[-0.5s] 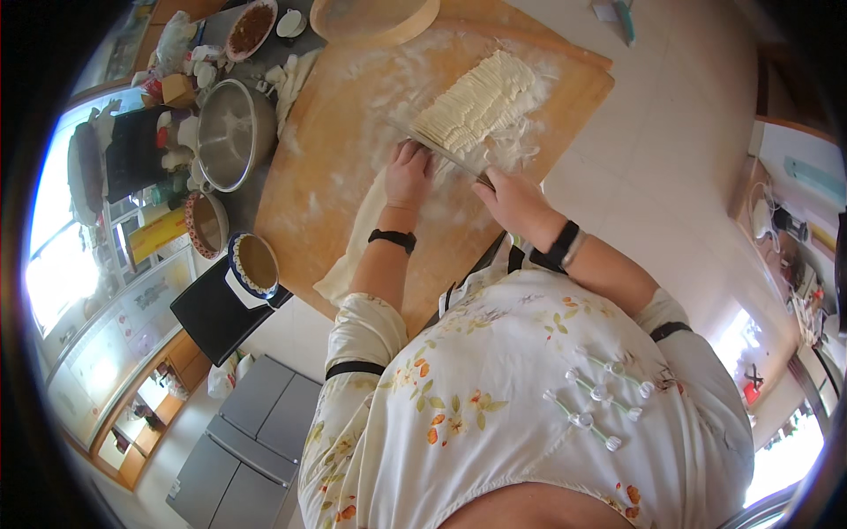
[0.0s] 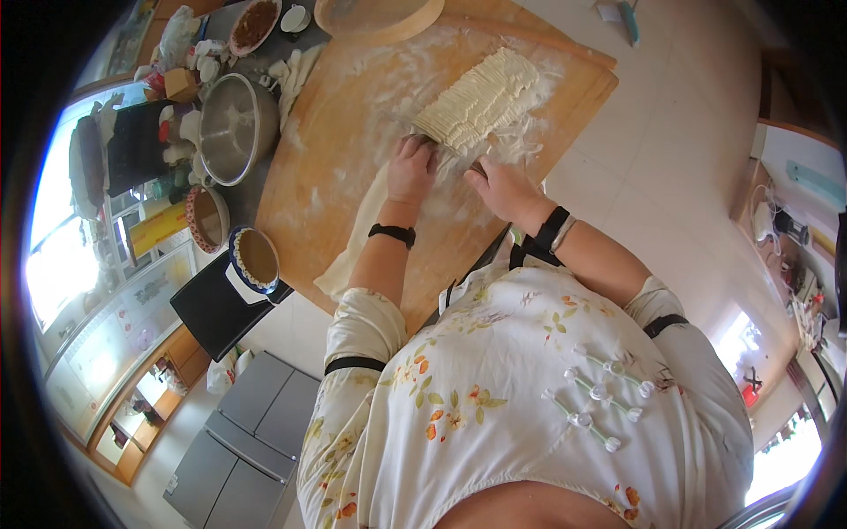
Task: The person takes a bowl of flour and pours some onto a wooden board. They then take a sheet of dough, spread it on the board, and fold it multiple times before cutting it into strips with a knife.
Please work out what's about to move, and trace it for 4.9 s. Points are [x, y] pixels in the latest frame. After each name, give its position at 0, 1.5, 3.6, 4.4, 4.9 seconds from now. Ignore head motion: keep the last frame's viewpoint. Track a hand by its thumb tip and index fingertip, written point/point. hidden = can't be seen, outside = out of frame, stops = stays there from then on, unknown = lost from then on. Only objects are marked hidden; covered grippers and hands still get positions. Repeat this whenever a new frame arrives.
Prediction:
kitchen knife: [441, 147] [447, 159] [433, 149] [440, 170] [435, 161]
left hand: [434, 152]/[433, 145] [431, 155]/[429, 148] [427, 159]/[424, 151] [424, 165]/[422, 157] [423, 165]/[422, 156]
right hand: [469, 176]/[485, 176] [484, 195]/[498, 193] [464, 180]/[477, 180] [473, 197]/[485, 188] [467, 189]/[481, 185]

